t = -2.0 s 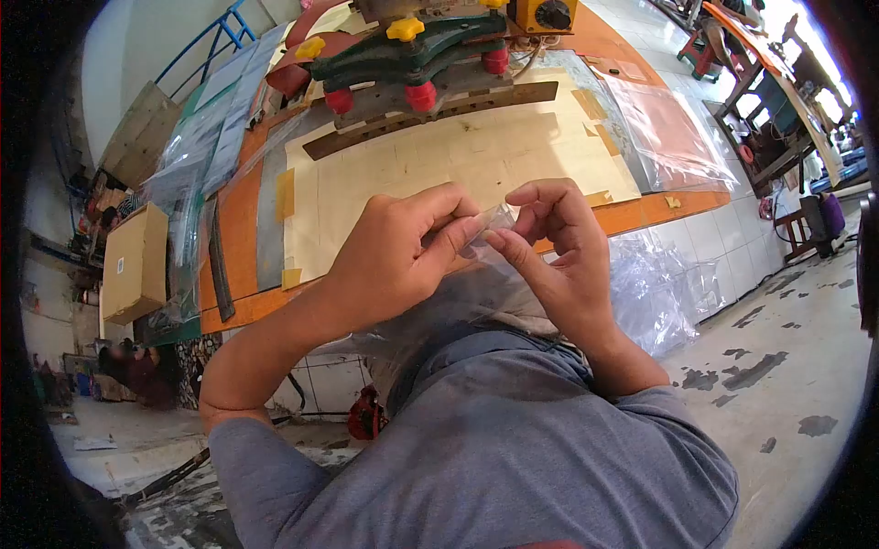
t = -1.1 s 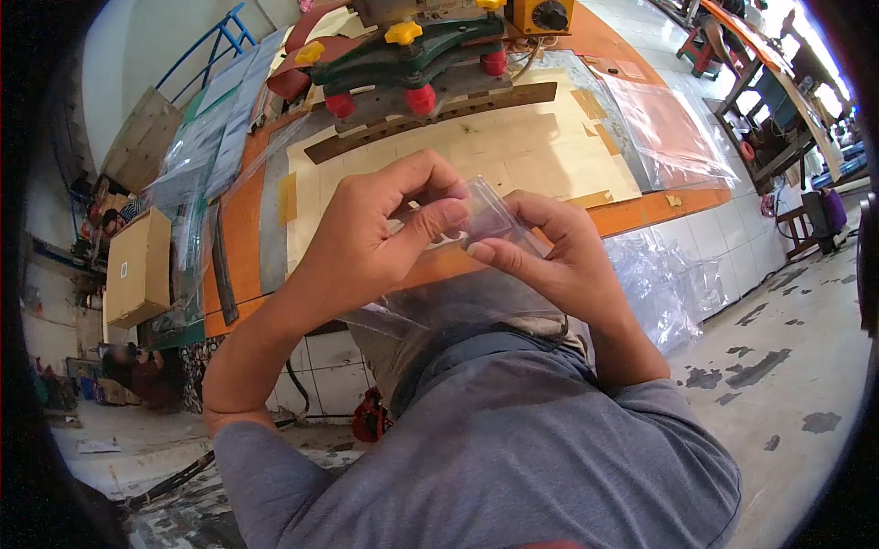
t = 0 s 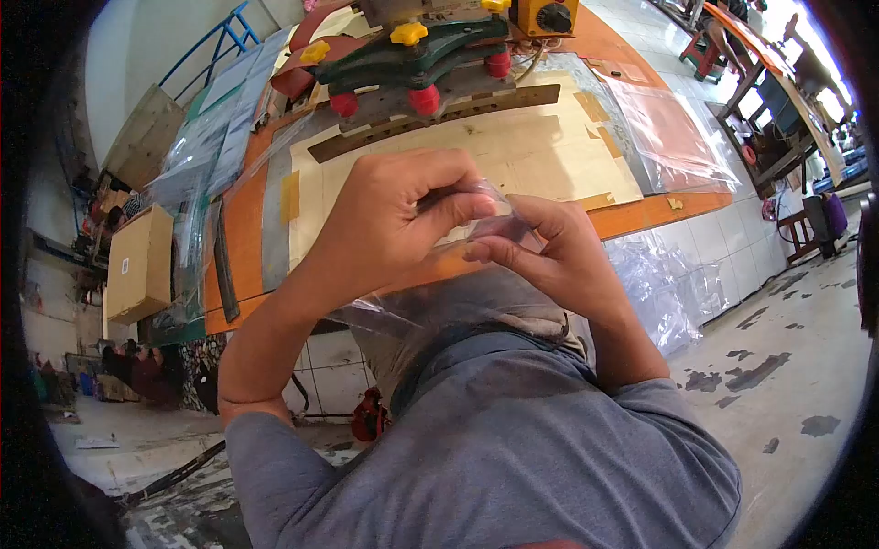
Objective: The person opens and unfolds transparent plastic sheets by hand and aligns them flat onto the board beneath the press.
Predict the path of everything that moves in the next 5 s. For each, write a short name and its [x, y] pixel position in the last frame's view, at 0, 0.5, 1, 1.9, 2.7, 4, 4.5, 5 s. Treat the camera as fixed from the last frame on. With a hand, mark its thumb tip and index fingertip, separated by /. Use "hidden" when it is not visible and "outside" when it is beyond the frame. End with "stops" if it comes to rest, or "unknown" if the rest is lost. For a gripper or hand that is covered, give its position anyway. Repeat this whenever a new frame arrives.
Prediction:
clear plastic sleeve: [433, 268] [469, 242] [454, 237] [438, 281] [485, 305] [500, 299] [510, 290] [513, 296]
left hand: [485, 204]/[470, 197] [347, 227]/[294, 166] [345, 274]/[315, 237] [333, 306]/[315, 294] [370, 329]/[356, 321] [372, 331]/[377, 315] [398, 328]/[388, 311] [395, 326]/[378, 310]
right hand: [480, 248]/[483, 239] [578, 197]/[569, 197] [607, 214]/[599, 206] [597, 357]/[556, 312] [409, 241]/[382, 218] [417, 259]/[400, 244] [422, 259]/[416, 247] [417, 267]/[412, 252]

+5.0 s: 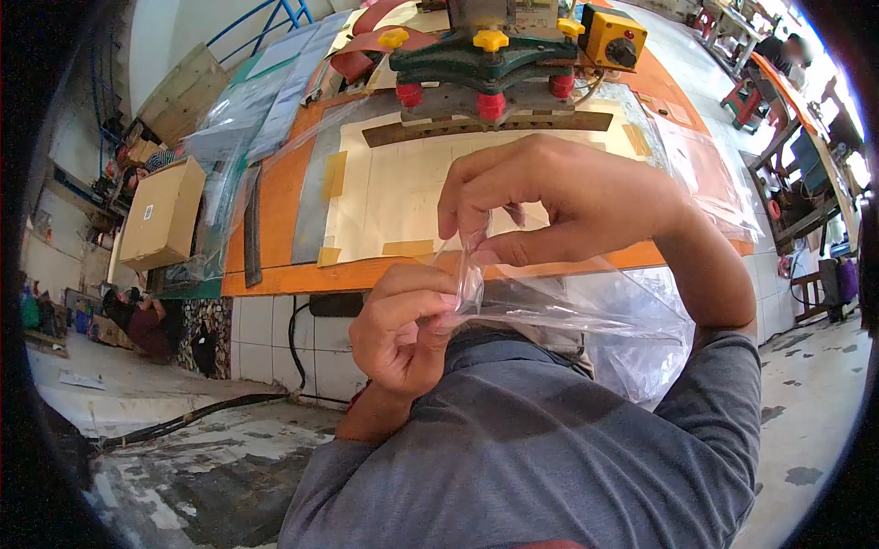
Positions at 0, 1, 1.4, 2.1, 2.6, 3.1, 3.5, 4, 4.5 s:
clear plastic sleeve: [570, 299] [571, 306] [571, 297] [564, 284] [552, 298] [538, 276] [526, 263] [541, 249] [545, 248]
left hand: [453, 312]/[439, 294] [450, 311]/[439, 295] [459, 305]/[444, 293] [474, 312]/[451, 291] [442, 259]/[431, 273] [451, 257]/[440, 243] [466, 231]/[461, 211] [470, 228]/[491, 194] [478, 227]/[509, 191]
right hand: [488, 258]/[483, 243] [502, 261]/[488, 255] [499, 262]/[480, 242] [485, 231]/[444, 188] [479, 231]/[454, 196] [475, 220]/[454, 195] [508, 296]/[492, 235] [532, 302]/[527, 274] [548, 314]/[523, 273]

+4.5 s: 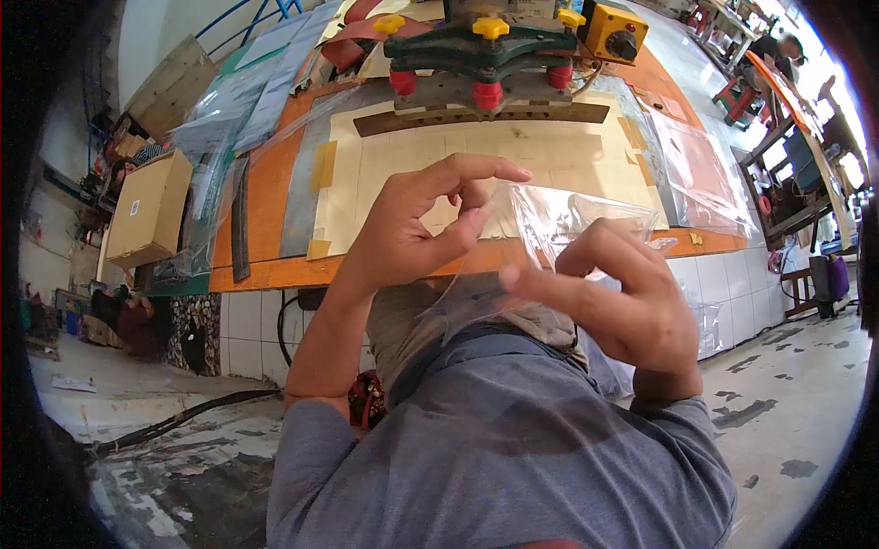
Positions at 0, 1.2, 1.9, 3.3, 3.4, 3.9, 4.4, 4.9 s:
clear plastic sleeve: [549, 240] [565, 226] [561, 248] [570, 236] [570, 236] [568, 251] [571, 255] [524, 258]
left hand: [478, 218]/[511, 181] [525, 228]/[536, 214] [510, 218]/[514, 211] [469, 202]/[487, 181] [476, 205]/[488, 185] [490, 215]/[499, 218] [484, 221]/[491, 213] [427, 243]/[406, 209]
right hand: [553, 308]/[530, 266] [555, 290]/[539, 261] [539, 272]/[544, 251] [510, 296]/[523, 285] [509, 296]/[517, 281] [517, 275]/[522, 258] [512, 247]/[525, 235] [512, 246]/[542, 216]

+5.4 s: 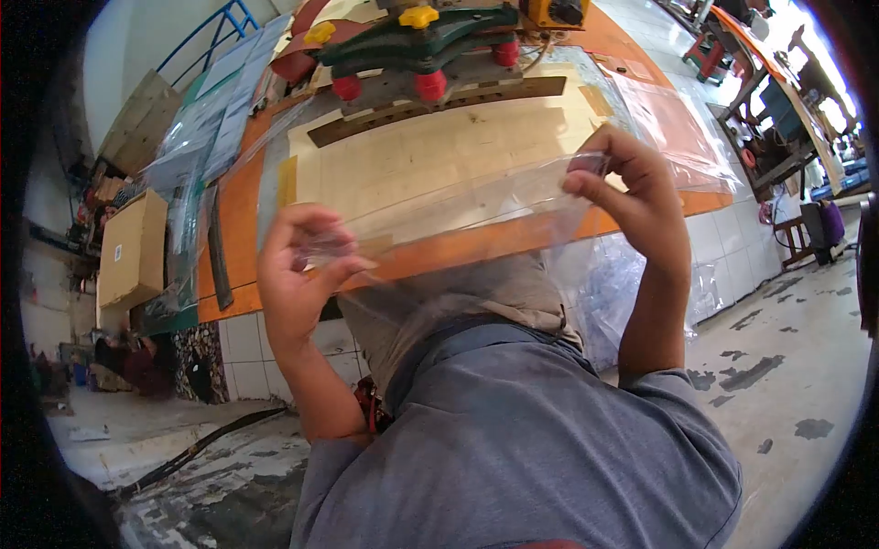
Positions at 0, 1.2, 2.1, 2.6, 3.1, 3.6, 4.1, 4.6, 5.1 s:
clear plastic sleeve: [460, 247] [478, 217] [474, 199] [475, 201] [470, 202] [470, 203] [470, 203] [468, 212] [468, 232]
left hand: [353, 251]/[327, 216] [374, 198]/[378, 186] [365, 198]/[366, 175] [356, 207]/[359, 185] [347, 205]/[344, 187] [348, 210]/[348, 183] [348, 209]/[351, 180] [336, 198]/[332, 176] [336, 194]/[340, 181]
right hand: [566, 181]/[577, 176] [622, 120]/[624, 127] [641, 131]/[640, 140] [645, 131]/[640, 140] [641, 136]/[640, 145] [649, 133]/[644, 145] [649, 137]/[643, 148] [629, 146]/[630, 152] [623, 150]/[623, 152]

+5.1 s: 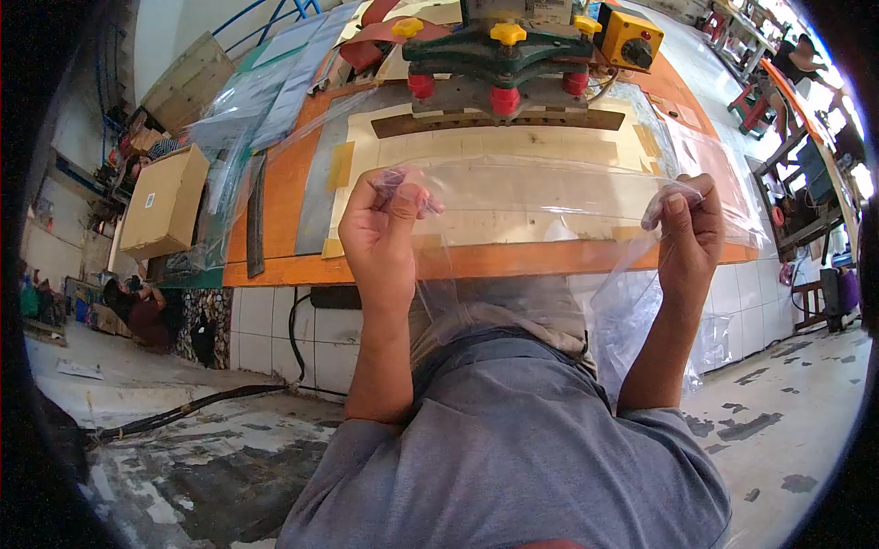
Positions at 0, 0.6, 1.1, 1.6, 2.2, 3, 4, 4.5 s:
clear plastic sleeve: [533, 244] [537, 240] [525, 262] [526, 269] [540, 200] [565, 233] [534, 272] [523, 320]
left hand: [413, 185]/[416, 173] [433, 201]/[395, 161] [423, 191]/[422, 185] [396, 166]/[413, 185] [447, 229]/[451, 227] [428, 222]/[421, 224] [426, 254]/[422, 240] [388, 289]/[365, 279]
right hand: [677, 194]/[676, 196] [683, 191]/[681, 190] [667, 190]/[666, 196] [663, 179]/[660, 191] [661, 202]/[660, 157] [653, 131]/[645, 127] [637, 270]/[643, 233] [626, 314]/[632, 290]

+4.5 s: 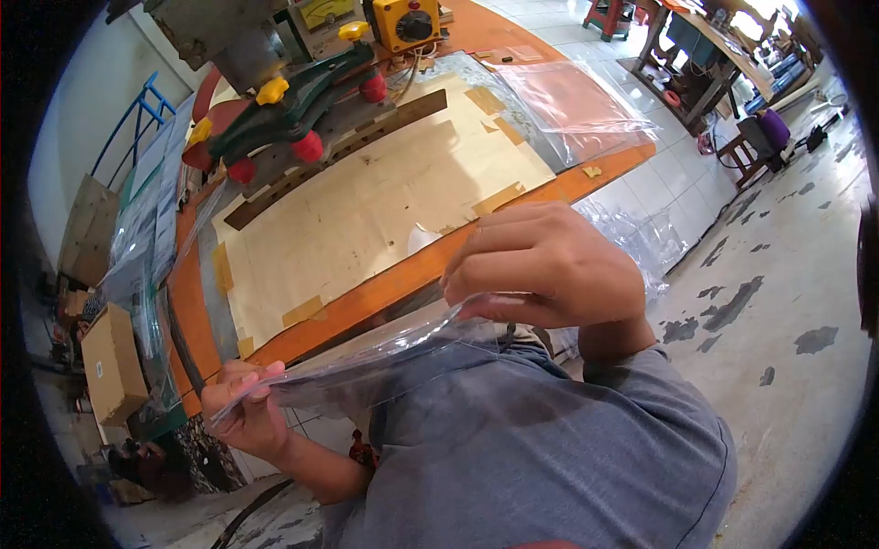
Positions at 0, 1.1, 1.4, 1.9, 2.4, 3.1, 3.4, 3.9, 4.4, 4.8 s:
clear plastic sleeve: [371, 364] [591, 106] [594, 108] [584, 108] [575, 98] [565, 96] stops
clear plastic sheet: hidden hidden hidden hidden hidden [124, 273] [124, 273] [124, 273] [124, 263] [125, 252]
left hand: [260, 383]/[245, 380] [268, 347]/[277, 348] [276, 345]/[289, 347] [291, 341]/[301, 342] [290, 349]/[298, 350] [182, 297]/[192, 298] [145, 272]/[147, 271] [148, 260]/[141, 242] [136, 246]/[135, 249] [92, 234]/[95, 238]
right hand: [465, 316]/[457, 289] [640, 108]/[644, 117] [644, 113]/[647, 121] [583, 123]/[598, 100] [577, 122]/[587, 103] [612, 107]/[616, 95] [572, 143]/[573, 126] [452, 185]/[462, 169] [454, 180]/[465, 171] [458, 179]/[470, 175]

